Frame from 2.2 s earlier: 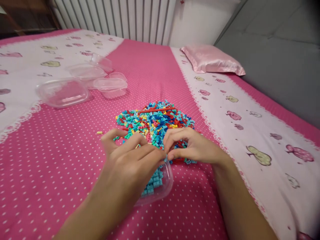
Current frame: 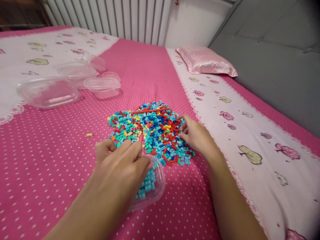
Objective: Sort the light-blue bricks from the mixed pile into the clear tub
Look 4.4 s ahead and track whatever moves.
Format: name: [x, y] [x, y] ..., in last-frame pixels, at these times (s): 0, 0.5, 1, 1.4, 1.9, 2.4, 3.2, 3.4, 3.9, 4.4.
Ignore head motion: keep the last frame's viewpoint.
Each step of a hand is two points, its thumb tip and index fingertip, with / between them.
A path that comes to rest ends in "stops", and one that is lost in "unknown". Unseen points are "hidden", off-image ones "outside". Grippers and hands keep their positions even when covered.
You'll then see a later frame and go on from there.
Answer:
left hand: [143, 159]/[141, 173] [139, 162]/[140, 173] [140, 163]/[140, 174] [147, 155]/[147, 162] [154, 158]/[154, 167] [154, 161]/[154, 175] [149, 163]/[150, 173] [148, 168]/[147, 178] [144, 160]/[144, 171] [147, 156]/[147, 163]
right hand: [180, 135]/[176, 122] [188, 134]/[181, 128] [190, 131]/[181, 126] [169, 140]/[168, 134] [152, 174]/[153, 145] [160, 153]/[164, 138] [178, 118]/[180, 124] [175, 118]/[176, 125] [181, 138]/[178, 137] [173, 132]/[177, 130]

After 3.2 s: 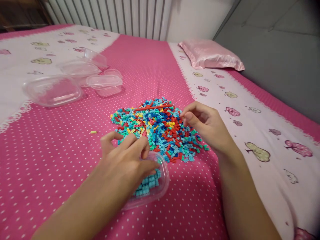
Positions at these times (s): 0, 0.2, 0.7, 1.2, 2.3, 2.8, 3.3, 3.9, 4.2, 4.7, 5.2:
left hand: [152, 159]/[153, 169] [151, 164]/[150, 174] [147, 156]/[147, 167] [150, 152]/[150, 160] [160, 163]/[158, 175] [158, 165]/[156, 178] [157, 170]/[153, 187] [152, 164]/[151, 179] [155, 166]/[154, 182] [145, 162]/[151, 178] [143, 155]/[141, 155]
right hand: [181, 113]/[183, 119] [179, 113]/[179, 121] [185, 134]/[181, 133] [177, 128]/[180, 126] [160, 157]/[165, 150] [162, 154]/[164, 146] [163, 147]/[166, 140] [174, 126]/[175, 127] [189, 121]/[186, 120] [176, 134]/[177, 134] [151, 151]/[160, 154]

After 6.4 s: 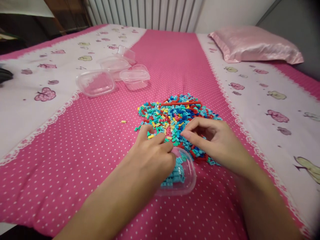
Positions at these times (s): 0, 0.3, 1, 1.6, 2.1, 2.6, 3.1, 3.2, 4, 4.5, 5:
left hand: [171, 156]/[165, 165] [171, 155]/[165, 162] [164, 141]/[161, 154] [159, 138]/[161, 151] [183, 140]/[181, 143] [167, 154]/[166, 159] [168, 157]/[166, 164] [168, 157]/[167, 162] [157, 150]/[156, 158] [154, 152]/[153, 161] [157, 151]/[155, 161]
right hand: [180, 133]/[184, 139] [181, 133]/[185, 139] [201, 125]/[201, 123] [193, 132]/[190, 133] [174, 151]/[181, 130] [188, 120]/[196, 116] [193, 120]/[198, 120] [194, 120]/[198, 119] [192, 122]/[195, 122] [191, 123]/[194, 124] [190, 124]/[192, 124]

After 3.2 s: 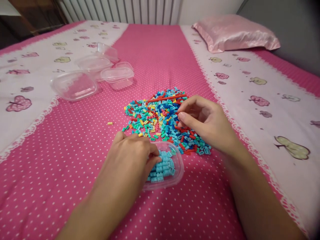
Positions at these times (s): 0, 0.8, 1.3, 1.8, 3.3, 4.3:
clear plastic tub with light-blue bricks: [158, 167] [158, 167] [158, 167] [158, 167] [150, 163] [153, 161]
left hand: [157, 155]/[156, 160] [145, 149]/[145, 158] [143, 151]/[143, 160] [146, 150]/[145, 160] [132, 130]/[133, 136] [130, 138]/[124, 149]
right hand: [176, 114]/[180, 114] [175, 117]/[178, 117] [174, 118]/[177, 119] [174, 119]/[176, 119] [158, 142]/[157, 142] [153, 144]/[150, 145]

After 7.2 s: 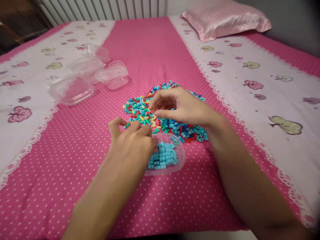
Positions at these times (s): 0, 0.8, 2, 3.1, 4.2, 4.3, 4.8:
left hand: [149, 143]/[150, 152] [146, 145]/[150, 150] [149, 143]/[151, 149] [143, 148]/[145, 157] [156, 133]/[153, 137] [155, 138]/[154, 141] [150, 146]/[151, 152]
right hand: [155, 114]/[152, 112] [156, 112]/[152, 107] [158, 120]/[153, 117] [167, 142]/[163, 153] [158, 130]/[160, 135] [158, 129]/[161, 133] [160, 126]/[167, 130]

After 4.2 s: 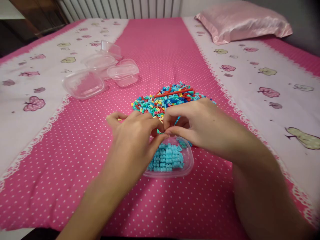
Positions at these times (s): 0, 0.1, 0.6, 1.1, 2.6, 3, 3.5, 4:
left hand: [165, 133]/[161, 136] [163, 138]/[162, 141] [157, 146]/[157, 151] [152, 138]/[152, 144] [137, 128]/[144, 130] [143, 130]/[147, 132] [143, 131]/[147, 133] [144, 147]/[151, 147]
right hand: [167, 130]/[170, 135] [168, 129]/[171, 133] [170, 126]/[178, 131] [174, 117]/[174, 121] [154, 122]/[154, 123] [157, 121]/[157, 120] [156, 120]/[157, 120] [157, 124]/[156, 123]

